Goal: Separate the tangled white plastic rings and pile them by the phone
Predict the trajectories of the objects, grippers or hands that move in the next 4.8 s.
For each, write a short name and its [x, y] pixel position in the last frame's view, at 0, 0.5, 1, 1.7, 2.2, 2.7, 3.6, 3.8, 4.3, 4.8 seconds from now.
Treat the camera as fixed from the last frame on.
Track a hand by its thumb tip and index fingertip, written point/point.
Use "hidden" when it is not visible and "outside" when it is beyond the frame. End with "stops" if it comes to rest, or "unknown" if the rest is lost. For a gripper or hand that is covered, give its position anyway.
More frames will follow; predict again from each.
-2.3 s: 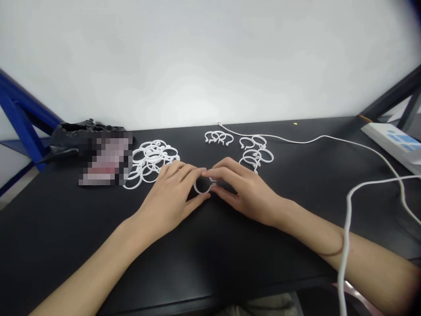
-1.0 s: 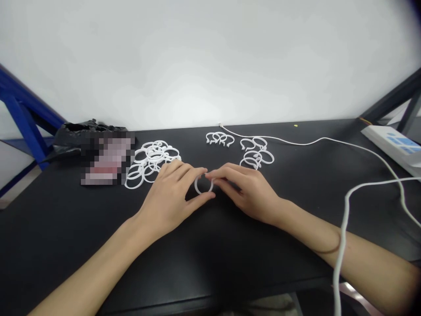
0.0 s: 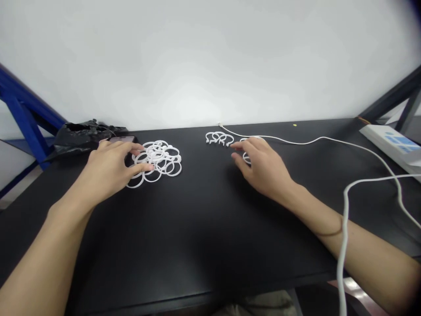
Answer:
white plastic ring: [247, 163] [247, 163] [245, 163] [218, 177] [211, 175] [207, 180] [153, 156] [144, 148] hidden hidden
white plastic ring: [251, 158] [251, 158] [251, 158] [251, 158] [251, 158] [251, 158] [251, 158] [251, 158] [233, 162] [213, 169]
left hand: [151, 163]/[143, 152] [149, 161]/[144, 151] [148, 155]/[140, 145] [202, 179]/[209, 181] [202, 179]/[206, 184] [213, 189]/[208, 171] [166, 152]/[161, 139] [154, 148]/[145, 137] [148, 147]/[143, 138] [189, 169]/[188, 153]
right hand: [235, 155]/[232, 147] [246, 149]/[249, 149] [240, 165]/[243, 154] [216, 190]/[212, 161] [222, 179]/[214, 173] [219, 182]/[212, 181] [227, 163]/[226, 153] [225, 166]/[225, 155] [225, 167]/[230, 155] [222, 176]/[220, 176]

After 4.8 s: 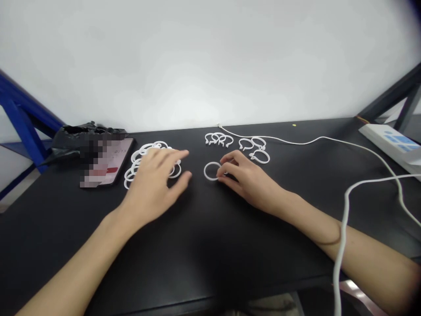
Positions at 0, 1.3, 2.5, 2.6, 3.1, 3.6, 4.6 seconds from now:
white plastic ring: [212, 171] [205, 184] [151, 156] hidden hidden hidden hidden
white plastic ring: [261, 156] [261, 156] [240, 162] [230, 166] [206, 178] [205, 185] [206, 182]
left hand: [188, 171]/[188, 154] [211, 191]/[210, 175] [163, 156]/[159, 144] [165, 157]/[163, 144] [209, 188]/[210, 165] [211, 188]/[210, 181] [214, 190]/[211, 174]
right hand: [223, 178]/[220, 177] [218, 183]/[212, 184] [238, 164]/[234, 162] [229, 171]/[224, 168] [218, 181]/[214, 176] [216, 184]/[210, 176] [217, 181]/[215, 180]

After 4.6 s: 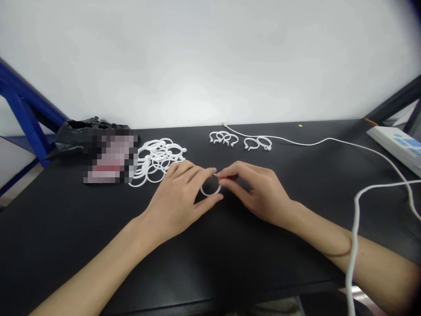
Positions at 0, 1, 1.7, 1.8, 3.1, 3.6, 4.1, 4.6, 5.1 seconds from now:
white plastic ring: [210, 184] [161, 158] hidden hidden hidden hidden hidden hidden hidden
white plastic ring: [251, 143] [251, 143] [247, 144] [240, 150] [208, 189] [156, 155] hidden hidden hidden
white plastic ring: [264, 141] [264, 141] [264, 141] [264, 141] [264, 141] [264, 141] [262, 143] [253, 149] [225, 166]
pile of white plastic rings: [156, 161] [156, 161] [156, 161] [156, 161] [156, 161] [156, 161] [165, 161] [167, 156] [162, 154]
left hand: [217, 192]/[215, 174] [175, 159]/[168, 147] [179, 161]/[176, 147] [191, 170]/[191, 151] [218, 196]/[213, 181] [167, 153]/[161, 137] [182, 162]/[166, 137] [194, 154]/[179, 133] [209, 171]/[201, 141]
right hand: [221, 182]/[219, 181] [241, 154]/[241, 141] [245, 153]/[245, 151] [238, 158]/[236, 154] [222, 187]/[216, 187] [244, 152]/[245, 141] [246, 154]/[249, 145] [249, 155]/[247, 153] [228, 175]/[228, 172]

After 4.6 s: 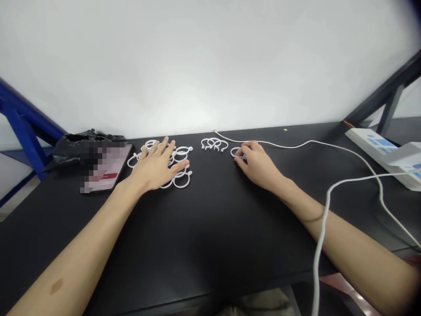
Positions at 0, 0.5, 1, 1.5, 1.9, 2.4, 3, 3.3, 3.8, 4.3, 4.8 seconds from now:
white plastic ring: [238, 153] [211, 168] [204, 174] [208, 175] [205, 178] [205, 180] [183, 177] stops
white plastic ring: [221, 145] [221, 145] [221, 145] [221, 145] [221, 145] [221, 145] [221, 145] [221, 145] [221, 145] [221, 145] [228, 155]
left hand: [187, 160]/[173, 141] [200, 174]/[192, 147] [210, 181]/[203, 165] [208, 180]/[210, 164] [207, 180]/[205, 165] [209, 183]/[206, 168] [189, 165]/[184, 153] [163, 154]/[156, 143] [215, 198]/[217, 180] [220, 210]/[222, 188] [216, 200]/[219, 186]
right hand: [236, 158]/[236, 157] [217, 177]/[217, 174] [216, 177]/[212, 172] [211, 170]/[214, 175] [213, 175]/[208, 170] [214, 178]/[210, 177] [216, 172]/[212, 160] [214, 178]/[209, 168] [224, 168]/[225, 155] [227, 161]/[224, 148] [227, 160]/[226, 158]

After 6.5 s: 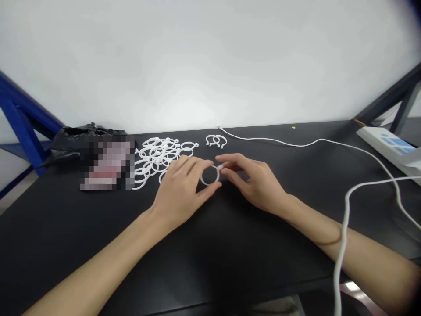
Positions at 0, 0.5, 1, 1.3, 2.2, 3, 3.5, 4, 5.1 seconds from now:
white plastic ring: [210, 175] [174, 158] hidden hidden hidden hidden hidden hidden hidden
white plastic ring: [220, 140] [220, 140] [224, 154] [219, 171] [212, 174] [212, 177] [209, 175] [174, 138] hidden
white plastic ring: [212, 140] [212, 140] [212, 140] [212, 140] [212, 140] [212, 140] [212, 140] [212, 140] [208, 178]
left hand: [216, 180]/[212, 167] [188, 162]/[185, 150] [201, 173]/[203, 160] [218, 179]/[213, 155] [220, 180]/[215, 185] [221, 182]/[215, 167] [218, 179]/[212, 164] [190, 142]/[183, 137] [217, 183]/[215, 164]
right hand: [225, 171]/[217, 163] [227, 154]/[222, 141] [226, 161]/[226, 159] [225, 169]/[223, 171] [221, 176]/[219, 175] [225, 176]/[215, 172] [223, 173]/[215, 168] [217, 149]/[204, 140] [222, 180]/[211, 178]

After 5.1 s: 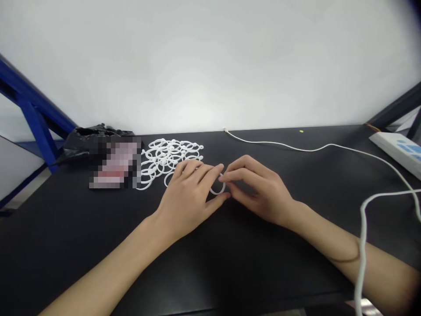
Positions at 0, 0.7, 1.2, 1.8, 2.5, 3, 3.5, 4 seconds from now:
white plastic ring: [217, 183] [211, 186] [161, 171] hidden hidden hidden hidden hidden
left hand: [225, 188]/[223, 169] [220, 194]/[214, 176] [179, 175]/[166, 165] [221, 209]/[223, 192] [230, 233]/[234, 203] [230, 234]/[234, 205] stops
right hand: [231, 186]/[221, 183] [226, 185]/[216, 176] [231, 180]/[223, 166] [235, 172]/[239, 157] [235, 172]/[238, 157] unknown

